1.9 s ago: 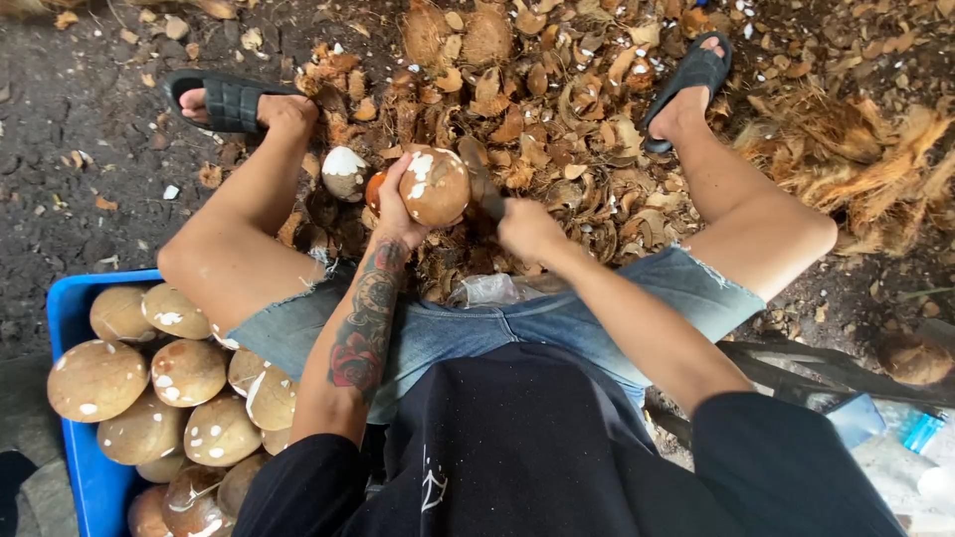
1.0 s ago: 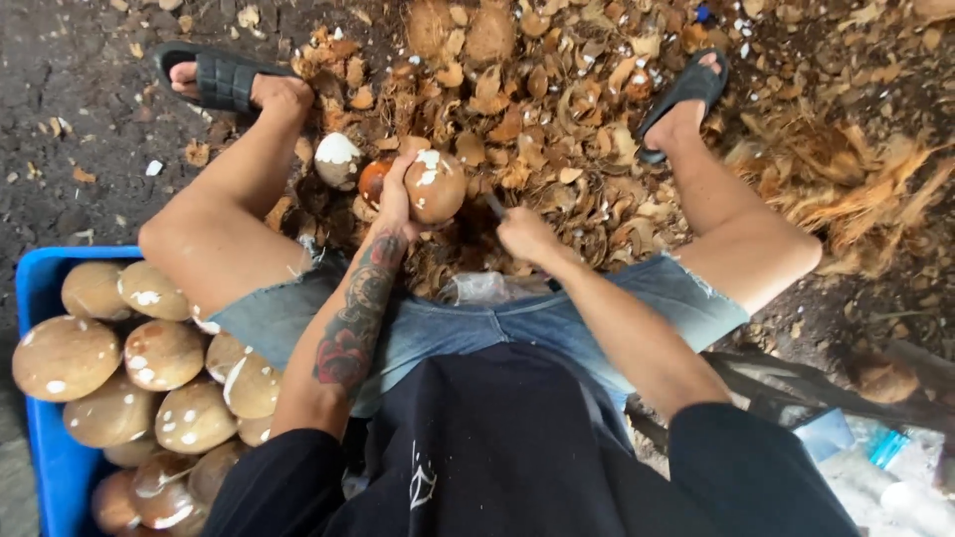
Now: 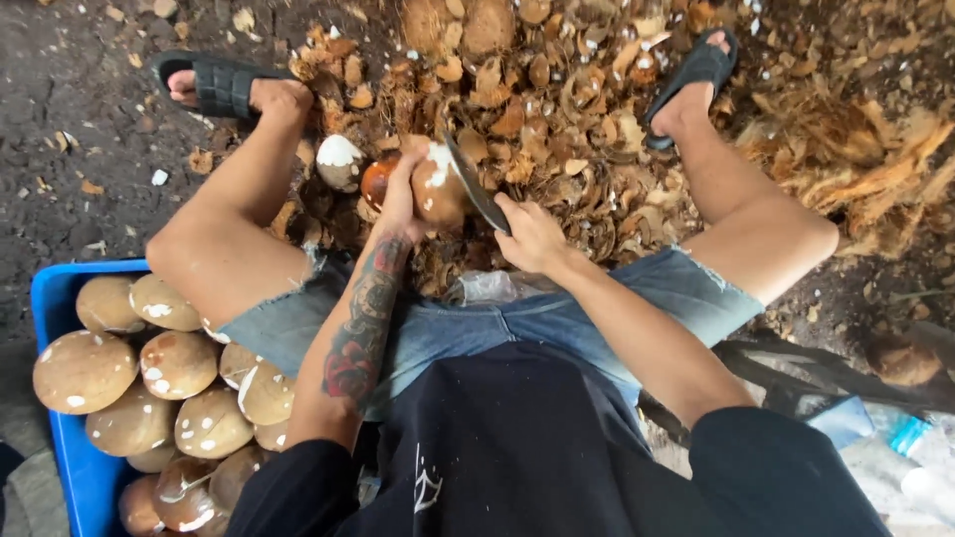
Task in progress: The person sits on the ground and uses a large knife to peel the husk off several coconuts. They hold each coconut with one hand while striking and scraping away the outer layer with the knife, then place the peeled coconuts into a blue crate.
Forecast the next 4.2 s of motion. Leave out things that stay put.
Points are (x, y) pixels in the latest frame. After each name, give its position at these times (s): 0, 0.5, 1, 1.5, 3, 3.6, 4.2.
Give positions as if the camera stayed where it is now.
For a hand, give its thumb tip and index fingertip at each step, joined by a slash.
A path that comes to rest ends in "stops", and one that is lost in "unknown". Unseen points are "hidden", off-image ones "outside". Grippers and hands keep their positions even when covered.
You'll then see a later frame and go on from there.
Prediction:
large curved knife: (477, 189) (484, 199) (465, 222) (508, 191) (501, 177) (493, 177) (496, 193)
left hand: (429, 145)/(443, 161) (414, 132)/(437, 143) (416, 139)/(432, 151) (412, 144)/(434, 151) (401, 144)/(431, 146) (413, 139)/(432, 136) (421, 146)/(434, 144)
right hand: (497, 234)/(496, 202) (502, 236)/(497, 223) (493, 244)/(487, 231) (508, 212)/(506, 221) (501, 228)/(503, 216) (504, 229)/(505, 203) (506, 225)/(504, 231)

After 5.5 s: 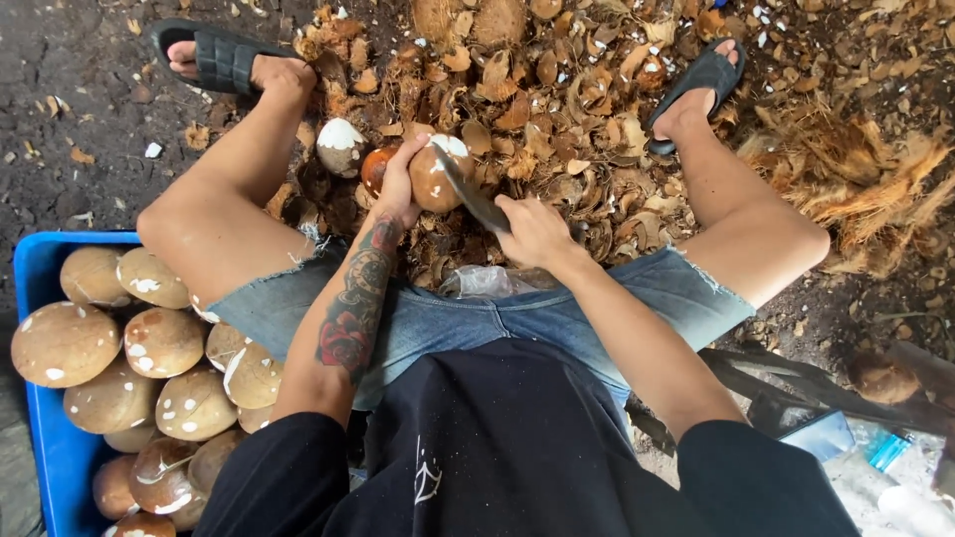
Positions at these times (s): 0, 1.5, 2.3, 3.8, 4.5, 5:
shelled brown coconut with white patches: (442, 173) (438, 169) (455, 183) (136, 280) (184, 362) (180, 370)
large curved knife: (473, 194) (526, 177) (510, 158) hidden (473, 209) (473, 209)
left hand: (430, 132)/(442, 137) (400, 127)/(453, 133) (433, 146)/(457, 152) (92, 369)/(87, 326) (69, 481)/(136, 391) (149, 172)/(198, 151)
right hand: (500, 235)/(497, 216) (532, 216)/(530, 217) (500, 197)/(518, 176) (129, 347)/(94, 256) (192, 346)/(167, 309) (506, 152)/(503, 155)

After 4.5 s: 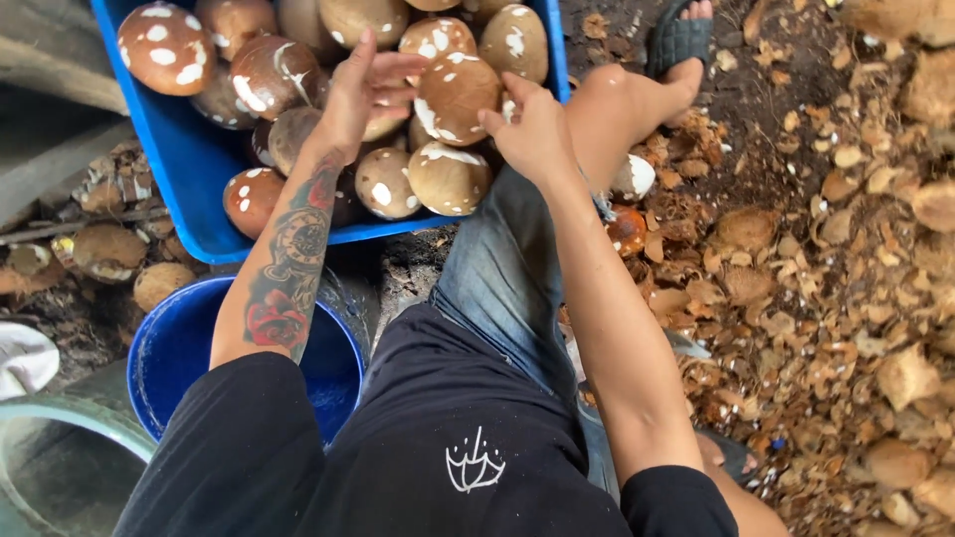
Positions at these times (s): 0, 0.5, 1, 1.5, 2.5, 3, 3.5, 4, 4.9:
large curved knife: (679, 345) (679, 345) (651, 344) (709, 386) (759, 395) (846, 466) (671, 362) (671, 410) (635, 367)
coconut with fibrous brown husk: (749, 237) (749, 237) (749, 237) (749, 237) (747, 245) (679, 257) (671, 273) (653, 266) (633, 301)
left hand: (362, 35)/(429, 61) (727, 102)/(722, 124) (674, 220)/(654, 227) (717, 243)/(714, 236) (804, 237)/(760, 202) (715, 212)/(706, 236) (719, 239)/(668, 233) (679, 223)/(641, 220) (685, 280)/(654, 294)
right hand: (484, 110)/(506, 71) (685, 343)/(682, 341) (577, 362)/(605, 366) (650, 368)/(649, 365) (693, 383)/(690, 384) (720, 401)/(703, 409) (603, 364)/(597, 368) (627, 373)/(627, 377) (603, 356)/(602, 358)

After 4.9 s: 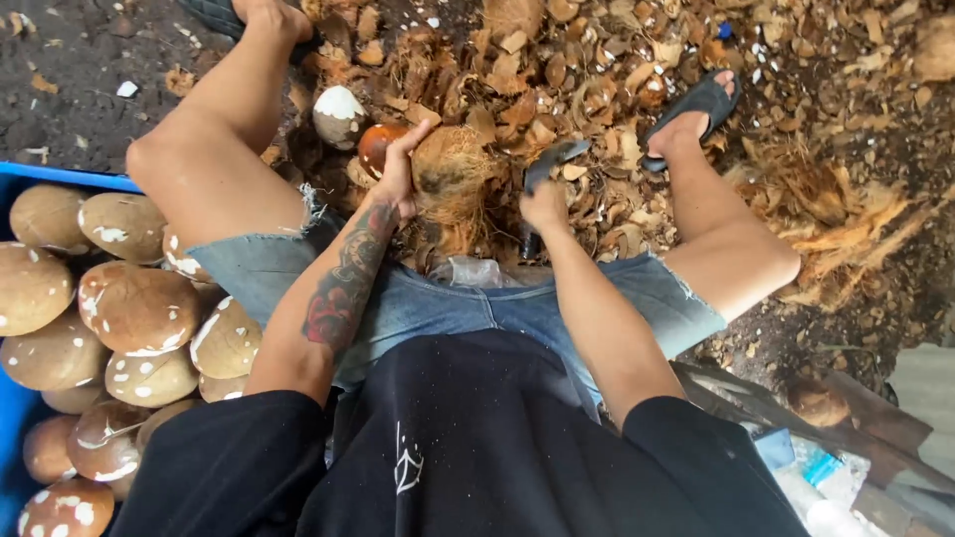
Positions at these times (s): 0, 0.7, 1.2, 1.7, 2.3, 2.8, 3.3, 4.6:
large curved knife: (537, 176) (569, 148) (569, 148) (569, 148) (569, 148) (569, 148) (569, 148) (537, 182)
coconut with fibrous brown husk: (451, 166) (438, 180) (485, 175) (467, 166) (489, 182) (578, 143) (605, 145) (374, 89)
clump of coconut husk fibre: hidden hidden hidden hidden (571, 167) (692, 78) (886, 136) (777, 114)
left hand: (429, 116)/(456, 137) (442, 122)/(448, 141) (477, 153)/(524, 121) (462, 104)/(482, 118) (493, 125)/(503, 143) (586, 141)/(606, 94) (610, 114)/(643, 87) (329, 50)/(369, 45)
right hand: (519, 200)/(524, 198) (534, 77)/(510, 140) (719, 42)/(657, 76) (434, 196)/(447, 153) (639, 75)/(578, 158) (812, 39)/(750, 55) (954, 180)/(911, 178) (505, 231)/(531, 209)

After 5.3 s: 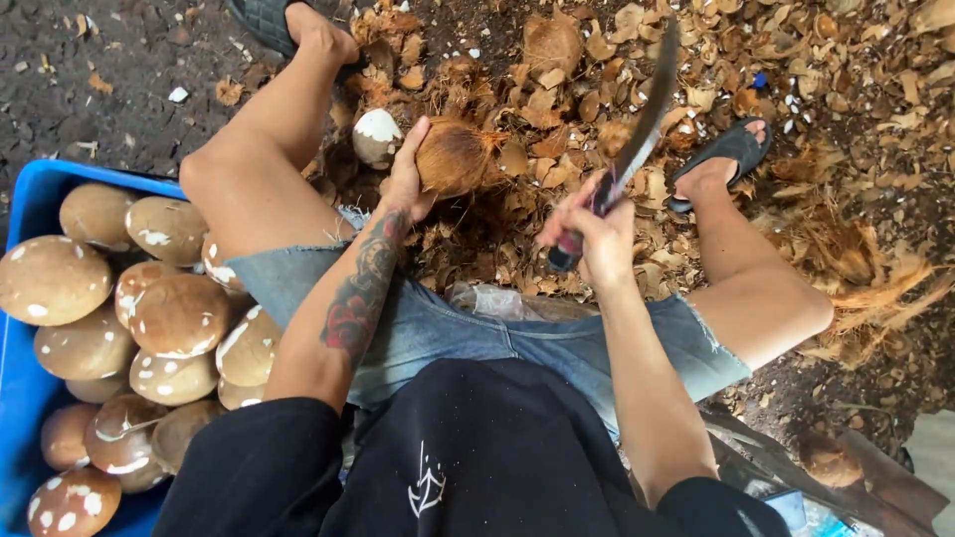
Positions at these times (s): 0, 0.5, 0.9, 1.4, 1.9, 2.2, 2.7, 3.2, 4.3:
large curved knife: (633, 152) (500, 225) (500, 212) (711, 277) (510, 224) (490, 216) (731, 279) (587, 187) (528, 227)
coconut with fibrous brown husk: (451, 157) (446, 169) (451, 159) (449, 173) (455, 165) (455, 170) (445, 171) (453, 177) (444, 175)
left hand: (434, 112)/(446, 127) (437, 122)/(445, 129) (434, 121)/(451, 129) (431, 133)/(458, 141) (452, 121)/(458, 124) (445, 130)/(451, 130) (428, 137)/(455, 145) (430, 125)/(457, 135) (413, 124)/(446, 124)
right hand: (564, 209)/(570, 204) (503, 299)/(504, 295) (505, 282)/(509, 292) (535, 318)/(540, 320) (507, 318)/(512, 328) (501, 280)/(508, 277) (534, 305)/(541, 306) (535, 275)/(536, 288) (520, 288)/(521, 299)

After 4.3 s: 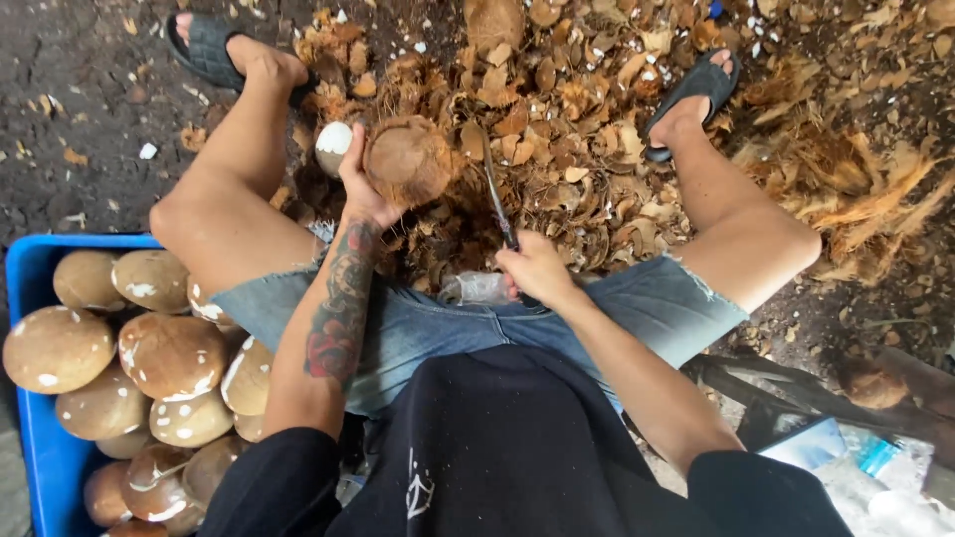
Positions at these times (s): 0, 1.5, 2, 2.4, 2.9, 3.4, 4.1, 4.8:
large curved knife: (497, 194) (653, 294) (562, 167) (484, 197) (515, 235) (468, 201) (465, 204) (482, 201)
left hand: (363, 115)/(400, 109) (398, 106)/(399, 138) (380, 122)/(415, 126) (351, 110)/(403, 107) (369, 116)/(401, 114) (391, 108)/(404, 111) (400, 121)/(401, 114) (384, 126)/(409, 107)

